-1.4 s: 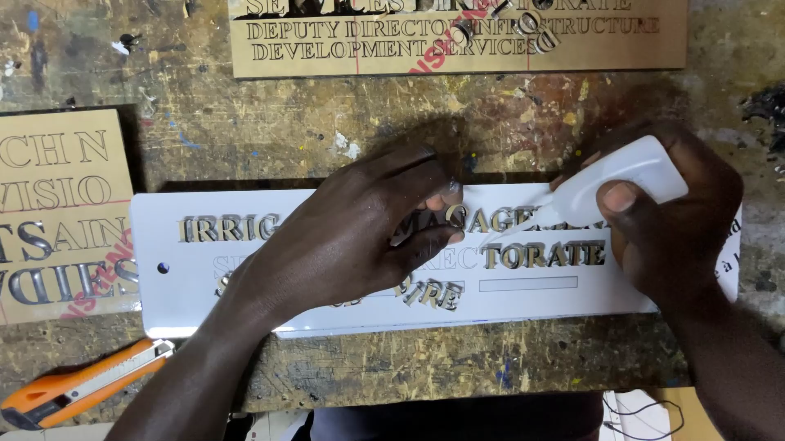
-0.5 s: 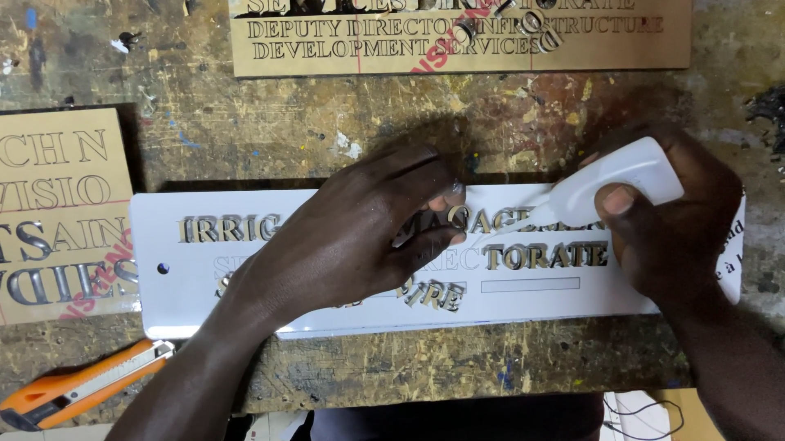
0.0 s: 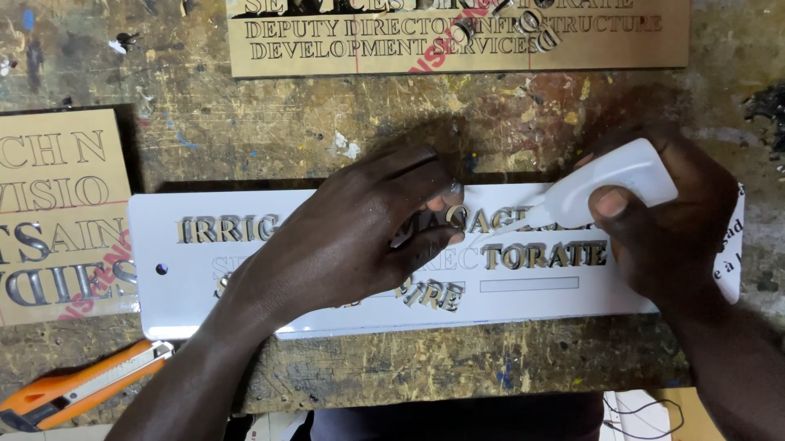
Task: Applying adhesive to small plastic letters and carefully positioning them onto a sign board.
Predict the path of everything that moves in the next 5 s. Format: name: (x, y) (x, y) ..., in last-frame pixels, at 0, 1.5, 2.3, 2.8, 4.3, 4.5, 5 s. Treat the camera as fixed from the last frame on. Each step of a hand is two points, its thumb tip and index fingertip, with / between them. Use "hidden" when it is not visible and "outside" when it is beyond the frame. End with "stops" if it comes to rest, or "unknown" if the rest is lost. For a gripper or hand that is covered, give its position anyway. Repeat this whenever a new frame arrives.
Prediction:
white plastic glue bottle: (608, 184) (588, 128) stops
small metallic letter C: (456, 218) (464, 236) (488, 261) (490, 267) (468, 263) (467, 260) (462, 259)
left hand: (453, 232)/(451, 209) (463, 262)/(466, 230) (496, 285)/(482, 240) (498, 285)/(479, 252) (459, 256)/(466, 229) (456, 251)/(458, 235) (458, 254)/(456, 241)
right hand: (601, 189)/(593, 170) (571, 169)/(576, 106) (511, 262)/(504, 252) (506, 276)/(501, 258) (470, 270)/(476, 246) stops

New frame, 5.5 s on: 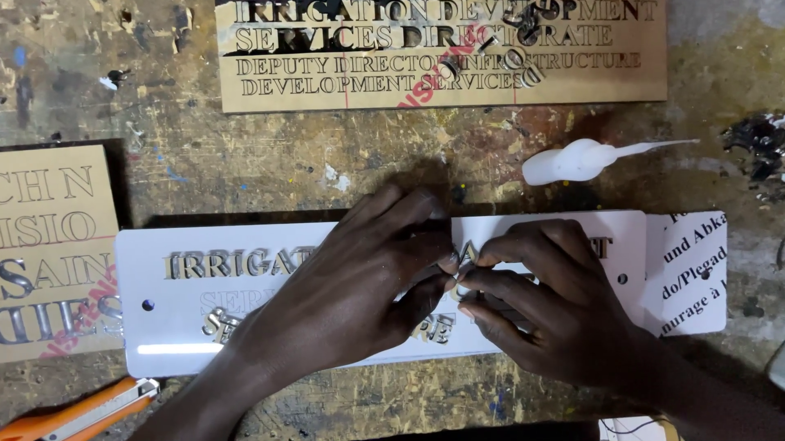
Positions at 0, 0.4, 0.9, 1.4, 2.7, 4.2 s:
right hand: (461, 301)/(469, 279) (460, 302)/(468, 279) (460, 300)/(468, 277) (460, 301)/(468, 278) (477, 296)/(468, 275) (482, 293)/(486, 286)

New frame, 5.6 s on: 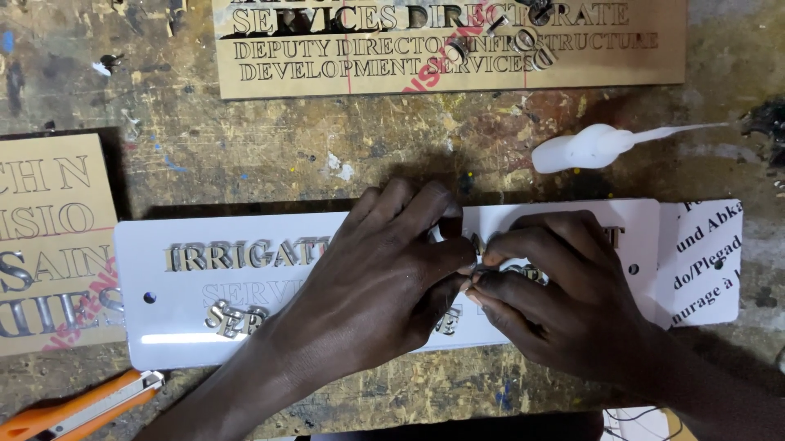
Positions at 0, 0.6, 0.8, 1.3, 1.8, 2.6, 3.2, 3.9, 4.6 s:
white plastic glue bottle: (586, 148) (586, 148) (586, 148) (586, 148) (586, 148) (581, 147) (617, 182) (611, 240) (590, 239)
small metallic letter E: (450, 320) (450, 320) (450, 320) (450, 320) (450, 320) (448, 309) (424, 256) (419, 277) (417, 275)
left hand: (451, 285)/(458, 271) (453, 289)/(459, 268) (458, 288)/(468, 258) (430, 349)/(448, 303) (430, 360)/(461, 299) (442, 344)/(455, 292) (420, 281)/(445, 246) (419, 299)/(417, 270) (416, 297)/(416, 273)
right hand: (470, 283)/(487, 278) (482, 285)/(483, 274) (488, 284)/(487, 273) (612, 201)/(612, 206) (690, 164)/(766, 147) (570, 174)/(571, 119) (606, 217)/(614, 158) (606, 269)/(590, 220) (575, 264)/(581, 220)

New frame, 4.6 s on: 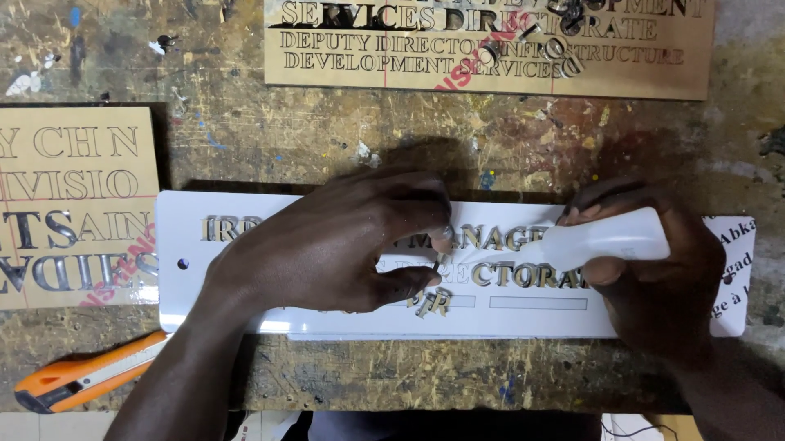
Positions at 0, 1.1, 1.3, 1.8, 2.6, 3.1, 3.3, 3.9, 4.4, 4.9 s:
white plastic glue bottle: (605, 241) (596, 249) (597, 249) (606, 246) (614, 238) (616, 235) (615, 235) (607, 241) (646, 230) (681, 194)
small metallic letter E: (438, 262) (439, 262) (440, 261) (440, 262) (440, 262) (440, 262) (440, 263) (440, 264) (442, 263) (454, 258)
left hand: (435, 283)/(436, 261) (435, 280)/(439, 260) (436, 280)/(440, 257) (436, 281)/(438, 263) (435, 279)/(440, 261) (437, 279)/(439, 262) (434, 280)/(438, 263) (435, 282)/(441, 261) (440, 280)/(441, 265) (444, 279)/(448, 240)
right hand: (590, 263)/(596, 224) (577, 270)/(585, 230) (579, 273)/(585, 231) (597, 267)/(594, 229) (610, 262)/(604, 221) (606, 255)/(600, 220) (608, 253)/(602, 218) (598, 263)/(595, 225) (637, 265)/(632, 212) (631, 233)/(651, 166)

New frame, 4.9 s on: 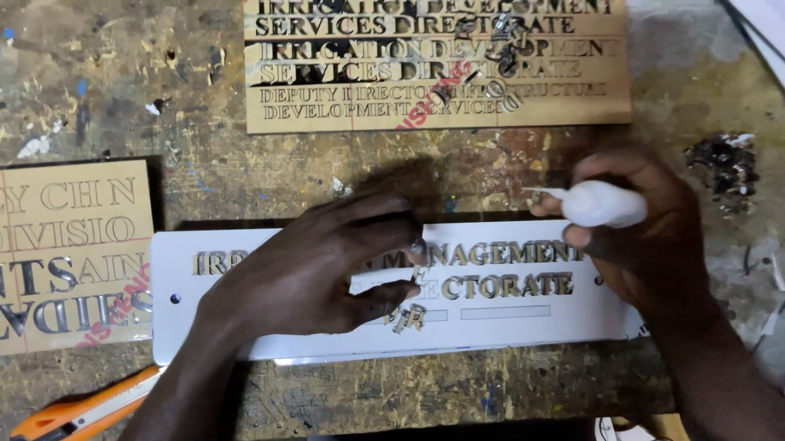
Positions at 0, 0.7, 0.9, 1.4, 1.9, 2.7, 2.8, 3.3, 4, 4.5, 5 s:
white plastic glue bottle: (602, 205) (549, 174) stops
small metallic letter E: (417, 274) (425, 274) (429, 267) (433, 269) (440, 276) (432, 294) stops
left hand: (411, 295)/(412, 259) (425, 296)/(416, 270) (431, 285)/(412, 271) (431, 286)/(420, 267) (428, 292)/(424, 263) (416, 279)/(428, 242) (415, 284)/(413, 270) (414, 284)/(416, 264) (412, 277)/(422, 249) (411, 280)/(420, 253) (412, 281)/(416, 257)
right hand: (568, 241)/(579, 183) (637, 158)/(666, 141) (559, 271)/(556, 281) (442, 287)/(441, 260) (443, 290)/(450, 273) (435, 300)/(436, 283) stops

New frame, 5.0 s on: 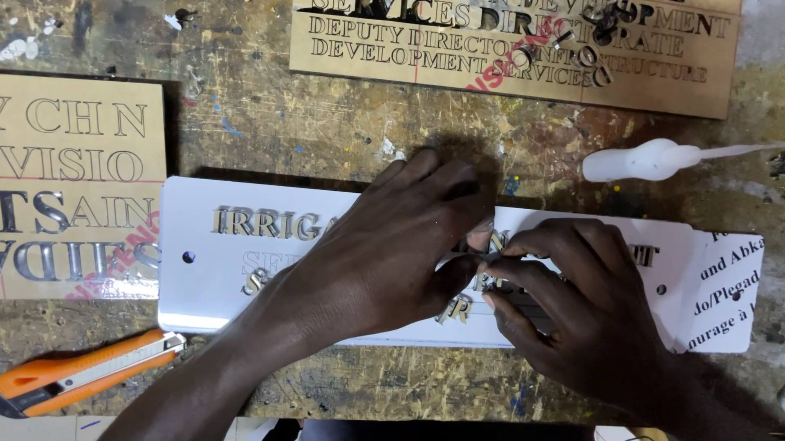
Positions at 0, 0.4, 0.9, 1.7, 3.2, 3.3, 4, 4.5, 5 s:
left hand: (470, 264)/(482, 238) (472, 275)/(477, 248) (476, 281)/(473, 252) (480, 278)/(477, 251) (480, 280)/(482, 247) (484, 280)/(482, 244) (463, 270)/(476, 259) (466, 258)/(478, 254) (464, 256)/(479, 260)
right hand: (490, 288)/(490, 265) (491, 289)/(498, 270) (490, 288)/(500, 274) (498, 291)/(499, 273) (512, 320)/(495, 291) (510, 318)/(495, 291) (494, 303)/(506, 281) (489, 289)/(492, 267) (489, 291)/(493, 271)

